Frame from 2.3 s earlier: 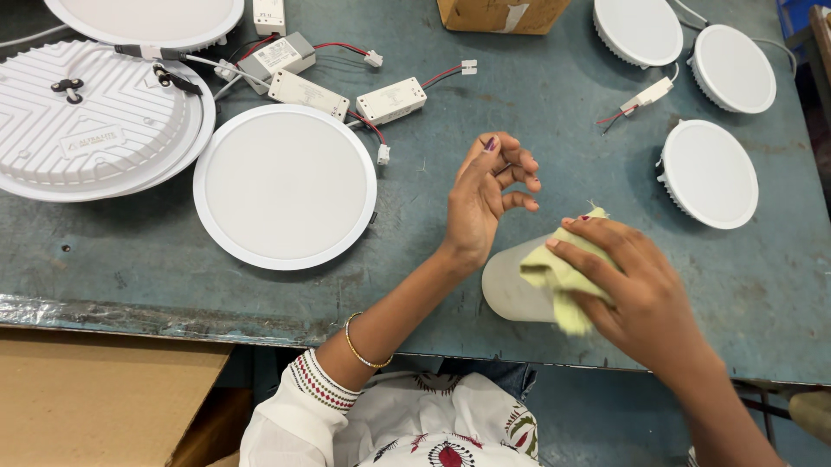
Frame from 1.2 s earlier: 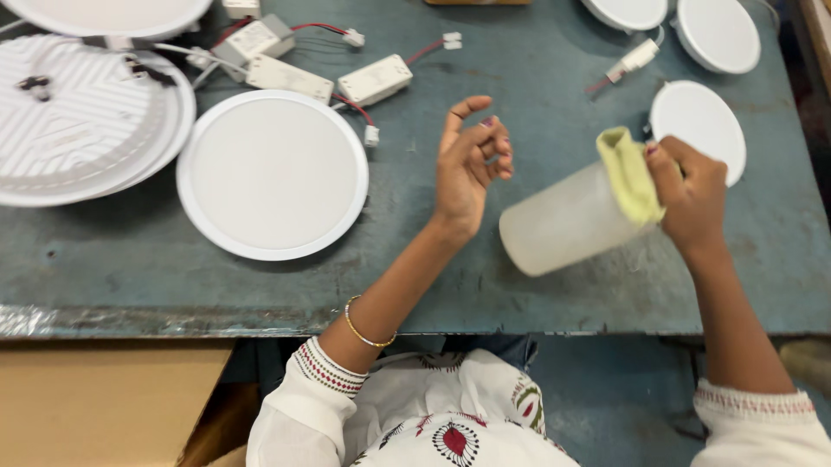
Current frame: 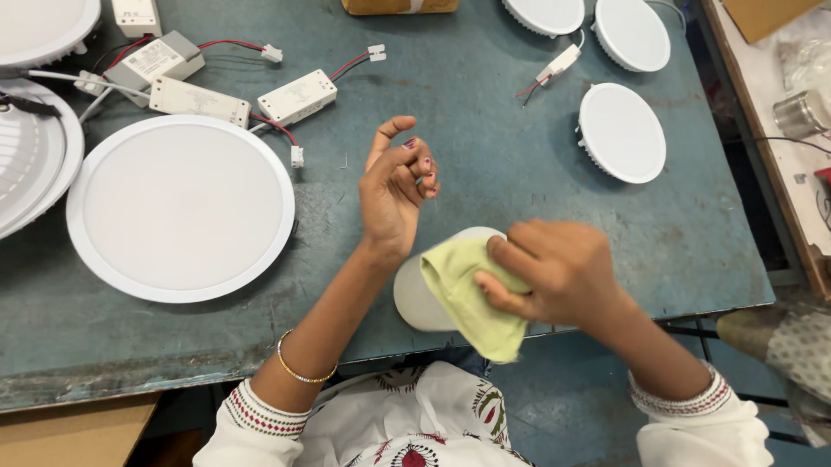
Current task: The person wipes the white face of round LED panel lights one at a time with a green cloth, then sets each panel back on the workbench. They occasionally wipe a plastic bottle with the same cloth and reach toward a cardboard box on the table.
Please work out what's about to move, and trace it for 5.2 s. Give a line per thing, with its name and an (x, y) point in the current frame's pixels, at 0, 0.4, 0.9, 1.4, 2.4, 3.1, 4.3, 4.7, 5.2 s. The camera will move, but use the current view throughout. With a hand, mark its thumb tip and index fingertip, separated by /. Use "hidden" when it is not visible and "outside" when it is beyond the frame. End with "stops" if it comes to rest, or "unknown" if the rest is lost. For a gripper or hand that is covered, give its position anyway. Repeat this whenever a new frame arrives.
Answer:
green cloth: (473, 293) (451, 325) (449, 271) (450, 250) (485, 192) (431, 155) (454, 217) (455, 218) (457, 224)
translucent plastic bottle: (431, 285) (428, 275) (410, 292) (404, 283) (424, 285) (436, 266) (558, 180) (564, 188) (569, 173)
left hand: (407, 147)/(409, 123) (406, 145)/(409, 121) (396, 145)/(399, 122) (388, 140)/(388, 120) (454, 168)/(464, 186) (412, 153)/(423, 146) (457, 169)/(466, 180) (458, 164)/(470, 180) (459, 158)/(482, 182)
right hand: (490, 260)/(510, 242) (465, 283)/(484, 264) (451, 250)/(470, 231) (453, 230)/(469, 212) (491, 182)/(452, 185) (413, 317)/(478, 232) (523, 209)/(565, 164) (531, 216)/(564, 172) (533, 202)/(570, 161)

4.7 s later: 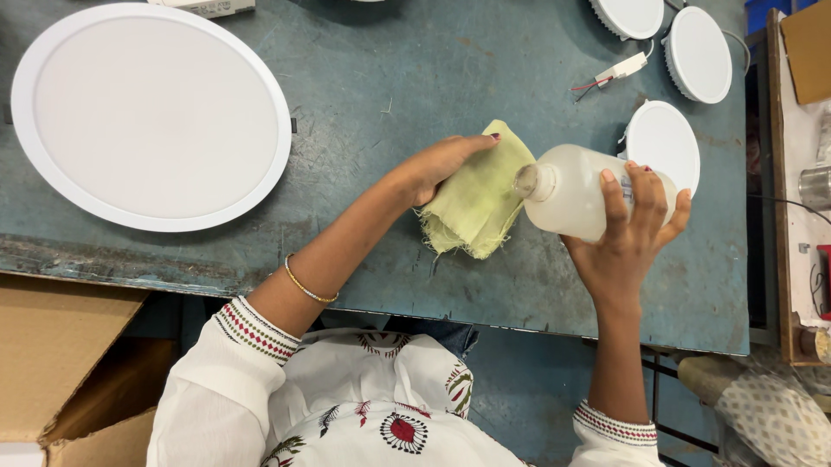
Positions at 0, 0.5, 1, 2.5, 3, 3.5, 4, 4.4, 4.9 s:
green cloth: (476, 195) (477, 201) (480, 201) (520, 191) (528, 200) (583, 248) (647, 243) (460, 225) (387, 199)
translucent plastic bottle: (591, 193) (599, 180) (603, 192) (673, 228) stops
round white LED panel with wired driver: outside outside outside outside outside outside (459, 134) (474, 208) (452, 200)
left hand: (496, 140)/(500, 161) (500, 134)/(513, 166) (495, 133)/(511, 165) (515, 143)/(526, 159) (499, 137)/(513, 140) outside (442, 177)/(403, 129) (418, 166)/(434, 161) (362, 147)/(411, 140)
right hand: (554, 212)/(605, 174) (560, 198)/(614, 165) (563, 212)/(626, 177) (662, 257)/(742, 262) (557, 238)/(544, 210) (610, 273)/(599, 249) (667, 269)/(665, 239) (469, 236)/(467, 194) (405, 214)/(393, 168)

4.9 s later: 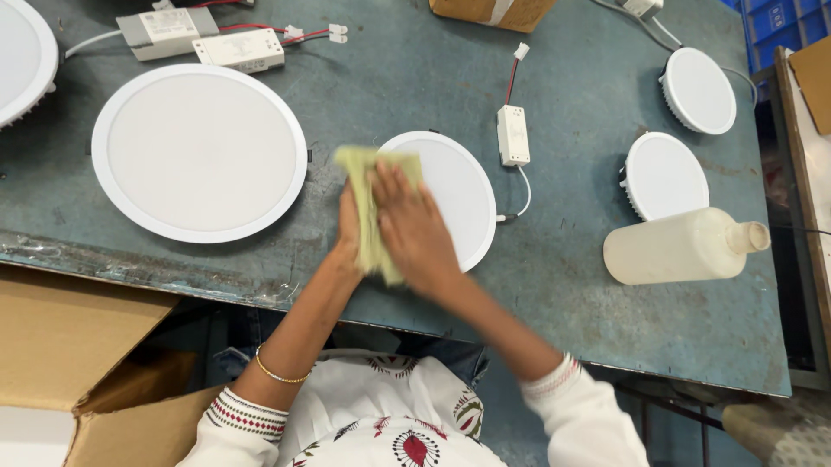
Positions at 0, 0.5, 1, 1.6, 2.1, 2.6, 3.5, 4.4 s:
green cloth: (374, 205) (420, 243) (453, 165) (470, 206) (464, 235) (388, 255) (410, 157) (377, 229)
round white LED panel with wired driver: (432, 204) (418, 196) (421, 207) (417, 207) (425, 207) (426, 212) stops
left hand: (352, 158)/(399, 154) (355, 155)/(396, 148) (365, 160)/(394, 154) (360, 161)/(388, 156) (367, 161)/(392, 156) (346, 170)/(396, 173) (366, 178)/(388, 164) (346, 168)/(391, 171)
right hand: (391, 219)/(381, 176) (426, 259)/(426, 215) (461, 171)/(462, 137) (477, 216)/(480, 181) (470, 249)/(473, 212) (399, 275)/(390, 232) (418, 173)/(416, 134) (381, 225)/(378, 178)

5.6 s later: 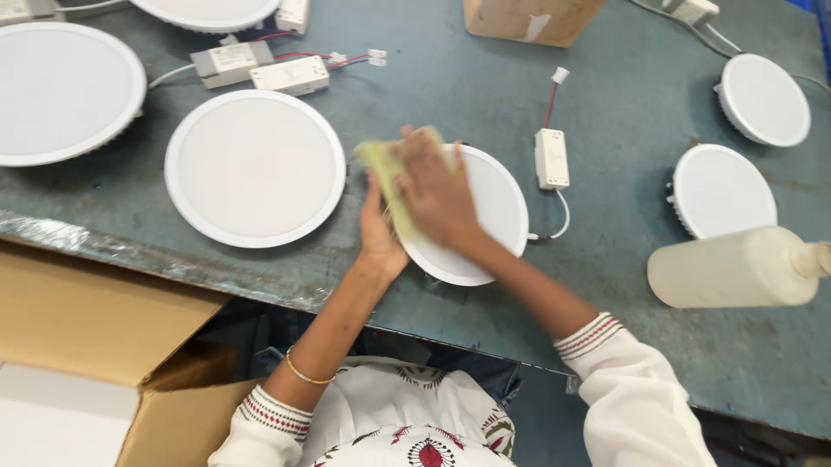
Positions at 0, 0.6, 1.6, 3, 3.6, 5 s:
green cloth: (393, 175) (452, 261) (626, 150) (591, 156) (585, 159) (483, 203)
round white LED panel with wired driver: (461, 214) (462, 212) (457, 167) (313, 175) (281, 150) (216, 103)
left hand: (379, 174)/(414, 159) (398, 172)/(428, 166) (419, 183)/(414, 138) (329, 240)/(359, 207) (311, 211)/(325, 169) (483, 178)/(483, 167)
right hand: (402, 181)/(400, 141) (457, 262)/(465, 218) (644, 151)/(629, 131) (608, 150)/(590, 129) (604, 149)/(585, 132) (500, 178)/(471, 176)

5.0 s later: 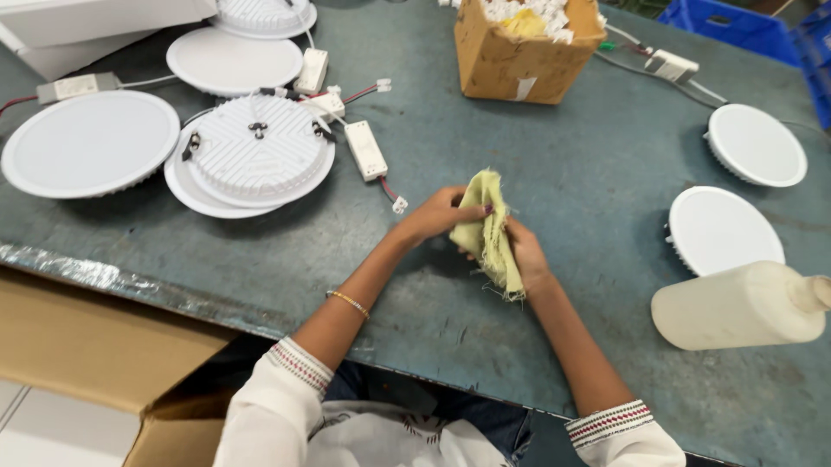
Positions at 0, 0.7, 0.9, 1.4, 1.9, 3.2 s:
left hand: (487, 208)/(488, 200) (480, 208)/(481, 211) stops

